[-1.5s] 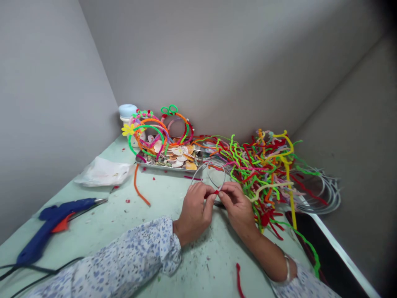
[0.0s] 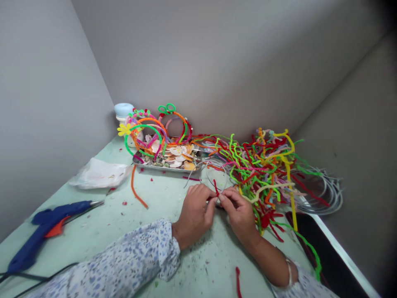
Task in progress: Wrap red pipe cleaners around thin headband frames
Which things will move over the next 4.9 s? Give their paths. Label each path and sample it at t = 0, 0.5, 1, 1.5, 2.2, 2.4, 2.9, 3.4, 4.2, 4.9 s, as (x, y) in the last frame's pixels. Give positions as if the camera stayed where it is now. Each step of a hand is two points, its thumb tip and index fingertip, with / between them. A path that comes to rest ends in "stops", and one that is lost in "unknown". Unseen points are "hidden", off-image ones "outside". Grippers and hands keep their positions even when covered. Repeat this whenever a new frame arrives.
right hand: (221, 195)/(219, 200) (223, 195)/(224, 201) (222, 194)/(222, 199) (222, 193)/(220, 199) (223, 190)/(221, 199) (223, 191)/(221, 199) (225, 188)/(222, 194) (224, 189)/(223, 195) (223, 194)/(221, 192) (220, 194)/(218, 196)

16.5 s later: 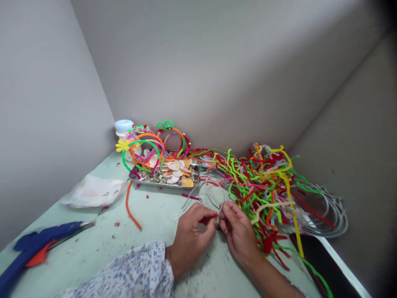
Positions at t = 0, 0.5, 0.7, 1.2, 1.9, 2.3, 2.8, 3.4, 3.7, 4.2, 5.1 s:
left hand: (213, 219)/(218, 218) (213, 220)/(219, 218) (214, 220)/(220, 220) (212, 213)/(216, 224) (213, 215)/(216, 225) (213, 216)/(214, 224) (213, 219)/(216, 223) (211, 219)/(211, 224) (208, 217)/(209, 220) (209, 218)/(209, 213) (210, 217)/(212, 218)
right hand: (224, 204)/(222, 210) (222, 205)/(221, 210) (222, 206)/(221, 209) (220, 207)/(218, 210) (220, 208)/(218, 212) (219, 209)/(218, 212) (221, 208)/(219, 212) (218, 211)/(217, 215) (215, 214)/(213, 214) (215, 213)/(215, 214) (215, 212)/(217, 214)

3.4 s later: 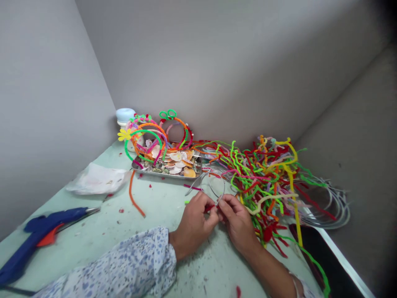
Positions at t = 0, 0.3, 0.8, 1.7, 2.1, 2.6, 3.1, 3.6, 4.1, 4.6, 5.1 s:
left hand: (213, 209)/(213, 213) (210, 206)/(211, 209) (211, 208)/(212, 203) (212, 206)/(214, 207) (212, 206)/(214, 207) (213, 206)/(216, 209) (214, 208)/(217, 209) (215, 208)/(218, 211) (216, 210)/(218, 212) (215, 208)/(216, 209) (217, 211)/(218, 208)

